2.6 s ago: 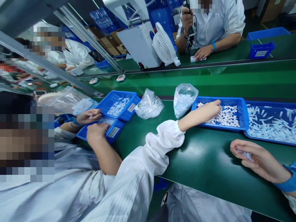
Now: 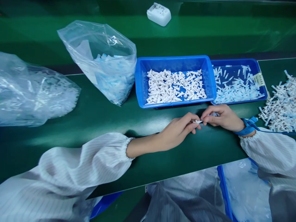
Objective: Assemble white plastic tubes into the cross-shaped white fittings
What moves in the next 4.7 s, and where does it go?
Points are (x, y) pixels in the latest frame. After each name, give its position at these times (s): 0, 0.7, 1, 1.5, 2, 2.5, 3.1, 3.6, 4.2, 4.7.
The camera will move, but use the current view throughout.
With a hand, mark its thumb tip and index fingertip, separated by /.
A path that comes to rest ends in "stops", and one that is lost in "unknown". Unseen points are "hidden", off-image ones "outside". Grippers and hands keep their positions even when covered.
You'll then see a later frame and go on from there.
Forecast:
white cross-shaped fitting: (197, 122) (197, 121) (197, 121) (197, 123) (196, 123) (196, 123) (196, 119) (197, 118) (195, 115) (196, 115)
left hand: (197, 123)/(199, 124) (198, 125)/(199, 123) (199, 125)/(199, 123) (199, 126)/(199, 125) (198, 127)/(199, 124) (198, 127)/(195, 127) (199, 124)/(199, 122) (202, 122)/(198, 119) (200, 119)/(197, 117) (197, 119)/(195, 116)
right hand: (202, 119)/(201, 119) (200, 122)/(200, 121) (199, 122)/(200, 121) (200, 121)/(200, 121) (199, 121)/(200, 121) (197, 121)/(199, 122) (198, 116)/(198, 118) (203, 116)/(199, 118) (201, 112)/(196, 114) (202, 113)/(199, 115)

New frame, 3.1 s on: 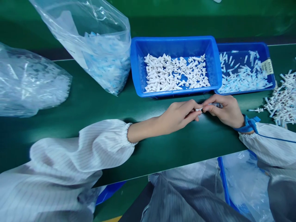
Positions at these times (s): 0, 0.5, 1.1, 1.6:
left hand: (202, 114)/(202, 112) (207, 112)/(201, 109) (203, 108)/(200, 107) (200, 109)/(198, 107)
right hand: (200, 106)/(200, 109) (207, 106)/(202, 108) (204, 102)/(199, 104) (206, 102)/(202, 105)

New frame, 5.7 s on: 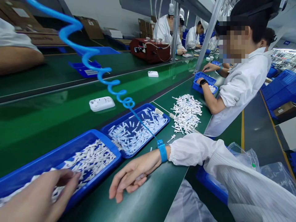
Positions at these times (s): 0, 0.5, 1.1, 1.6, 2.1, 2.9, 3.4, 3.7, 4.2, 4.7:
white cross-shaped fitting: hidden (107, 204) (111, 200) (109, 200) (112, 195) (116, 192) (119, 190) (120, 190) (120, 193) (118, 196)
handful of small bluish-white tubes: (140, 178) hidden hidden hidden (132, 171) (131, 173) hidden hidden hidden hidden
right hand: (117, 193)/(110, 199) (117, 198)/(115, 201) (114, 201)/(119, 196) (114, 196)/(117, 194) (116, 190)/(121, 190) (117, 190)/(124, 189) (116, 191)/(127, 189) (119, 189)/(124, 191) (117, 194)/(126, 194) (116, 196)/(128, 193)

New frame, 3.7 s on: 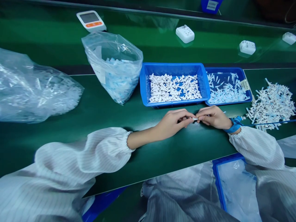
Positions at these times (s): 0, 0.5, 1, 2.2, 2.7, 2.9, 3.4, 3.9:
white cross-shaped fitting: (195, 119) (195, 121) (194, 121) (192, 123) (190, 124) (189, 124) (190, 123) (192, 121)
left hand: (194, 120)/(195, 120) (194, 122)/(196, 121) (193, 124)/(195, 122) (193, 128)/(191, 126) (191, 128)/(193, 124) (192, 128)/(193, 125) (194, 124)/(191, 123) (196, 122)/(191, 122)
right hand: (197, 118)/(194, 122) (198, 120)/(195, 124) (197, 120)/(196, 125) (193, 119)/(191, 124) (193, 119)/(189, 124) (192, 120)/(189, 125) (194, 124)/(192, 125) (196, 120)/(193, 123)

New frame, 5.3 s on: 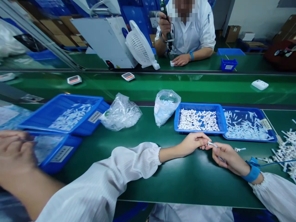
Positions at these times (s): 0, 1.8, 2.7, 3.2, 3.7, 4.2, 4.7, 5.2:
white cross-shaped fitting: hidden hidden hidden hidden (208, 155) (206, 145) (207, 145) (209, 150)
handful of small bluish-white tubes: (222, 159) (222, 156) (219, 152) (221, 149) (224, 153) (227, 155) hidden hidden
left hand: (211, 141)/(210, 142) (206, 119)/(206, 120) (209, 121)/(201, 120) (207, 139)/(227, 134) (211, 157)/(209, 154) (210, 148)/(206, 147) (211, 147)/(208, 147) (213, 151)/(211, 153)
right hand: (212, 147)/(205, 150) (213, 150)/(212, 154) (218, 155)/(212, 151) (217, 142)/(215, 144) (216, 140)/(214, 146) (216, 143)/(211, 150) (213, 148)/(215, 152) (211, 156)/(219, 165)

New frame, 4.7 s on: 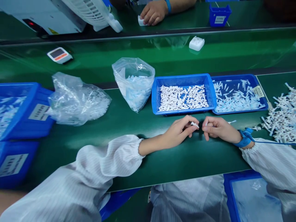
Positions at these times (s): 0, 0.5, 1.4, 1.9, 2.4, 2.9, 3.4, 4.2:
white cross-shaped fitting: (195, 125) (197, 129) (197, 129) (197, 130) (197, 129) (196, 127) (198, 129) (197, 125)
left hand: (199, 127)/(196, 126) (201, 131)/(200, 132) (199, 132)/(201, 131) (197, 130)/(198, 131) (195, 128)/(197, 131) (197, 126)/(197, 129) (199, 129)/(199, 132) (200, 128)/(199, 126)
right hand: (201, 128)/(205, 130) (199, 135)/(209, 143) (199, 136)/(199, 140) (198, 133)/(199, 138) (197, 133)/(198, 137) (196, 132)/(197, 135) (195, 135)/(202, 138) (202, 128)/(201, 132)

